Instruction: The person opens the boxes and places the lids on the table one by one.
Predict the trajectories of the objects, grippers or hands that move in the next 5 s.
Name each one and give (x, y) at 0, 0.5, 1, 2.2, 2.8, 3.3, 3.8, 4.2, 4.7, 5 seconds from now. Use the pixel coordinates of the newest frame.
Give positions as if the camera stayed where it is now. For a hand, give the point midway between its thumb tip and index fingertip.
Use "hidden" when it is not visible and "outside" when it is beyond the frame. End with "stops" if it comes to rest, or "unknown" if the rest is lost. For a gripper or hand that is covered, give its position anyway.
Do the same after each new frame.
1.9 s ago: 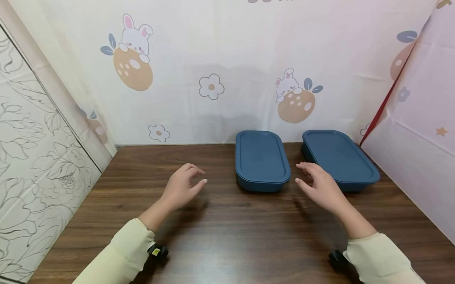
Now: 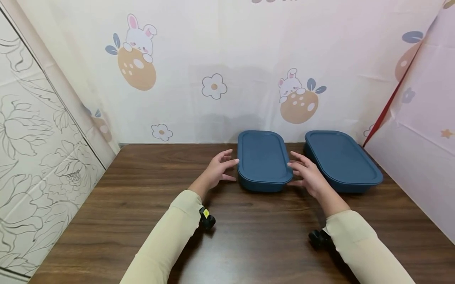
blue plastic lid: (264, 156) (264, 156) (262, 157) (257, 162) (254, 163) (251, 167) (248, 171) (245, 175) (241, 179) (240, 181)
blue plastic box base: (264, 187) (265, 187) (263, 188) (258, 194) (255, 197) (252, 202) (249, 207) (246, 212) (243, 218) (242, 221)
left hand: (243, 155) (245, 156) (246, 159) (239, 164) (236, 166) (231, 170) (228, 175) (225, 180) (221, 184) (220, 187)
right hand: (298, 157) (295, 156) (295, 159) (290, 163) (288, 165) (285, 168) (282, 173) (280, 177) (278, 181) (277, 182)

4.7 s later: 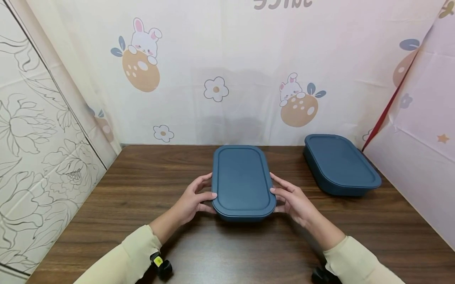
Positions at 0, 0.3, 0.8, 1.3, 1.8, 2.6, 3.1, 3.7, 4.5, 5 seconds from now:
left hand: (222, 185) (220, 187) (219, 190) (220, 192) (220, 192) (215, 192) (212, 193) (210, 202) (211, 203) (215, 204)
right hand: (278, 182) (276, 184) (276, 188) (276, 189) (277, 190) (278, 192) (281, 191) (286, 191) (282, 197) (275, 201)

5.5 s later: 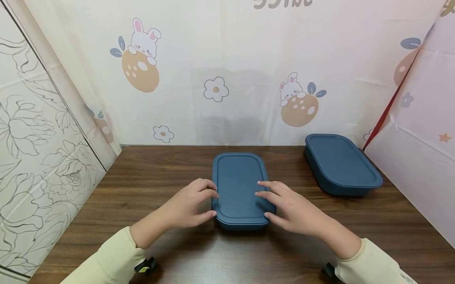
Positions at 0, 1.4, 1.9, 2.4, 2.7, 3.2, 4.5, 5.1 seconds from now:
blue plastic lid: (241, 187) (241, 187) (241, 187) (241, 186) (241, 185) (241, 184) (238, 174) (233, 171)
left hand: (223, 207) (248, 224) (248, 224) (248, 220) (247, 218) (249, 212) (235, 196) (222, 193)
right hand: (268, 206) (267, 223) (268, 223) (267, 221) (268, 219) (273, 210) (287, 200) (288, 199)

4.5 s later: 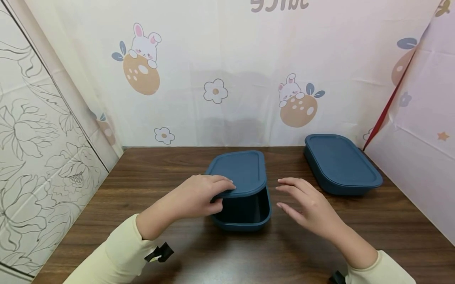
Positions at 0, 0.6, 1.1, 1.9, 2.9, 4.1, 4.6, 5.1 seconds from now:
blue plastic lid: (237, 174) (232, 171) (227, 169) (222, 166) (219, 163) (204, 157) (198, 156) (190, 154)
blue plastic box base: (242, 210) (242, 210) (242, 210) (242, 210) (242, 210) (237, 194) stops
left hand: (234, 195) (222, 192) (216, 190) (212, 187) (204, 186) (190, 180) (183, 178) (174, 172)
right hand: (284, 199) (286, 198) (282, 199) (277, 200) stops

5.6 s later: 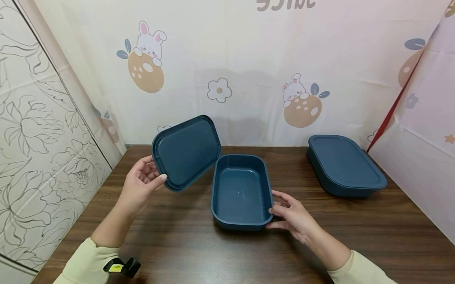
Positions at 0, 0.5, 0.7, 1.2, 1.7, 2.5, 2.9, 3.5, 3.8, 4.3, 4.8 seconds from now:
blue plastic lid: (186, 151) (178, 150) (174, 151) (163, 152) (154, 153) (146, 155) (144, 156) (141, 157) (140, 158) (137, 159) (137, 161)
blue plastic box base: (241, 194) (240, 194) (239, 193) (233, 191) (227, 189) (213, 183) (209, 180) (203, 175) (200, 173) (192, 168) (189, 166)
left hand: (169, 167) (159, 166) (155, 166) (146, 166) (138, 169) (132, 173) (132, 175) (131, 175) (130, 176) stops
right hand: (278, 202) (276, 202) (275, 201) (270, 197) (262, 194) (248, 188) (242, 185) (235, 179) (231, 175) (222, 170) (218, 169)

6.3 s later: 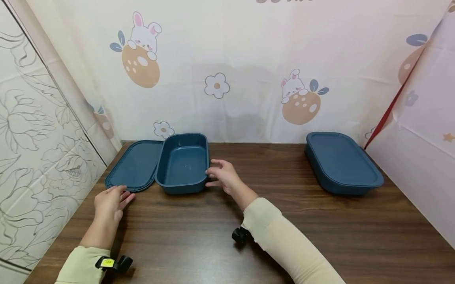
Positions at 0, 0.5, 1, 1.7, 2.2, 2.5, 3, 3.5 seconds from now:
left hand: (125, 188) (137, 184) (145, 183) (163, 188) (169, 192) (177, 191) (195, 193) (213, 194)
right hand: (214, 167) (210, 169) (220, 173) (227, 179) (237, 185) (247, 186) (258, 189) (269, 189)

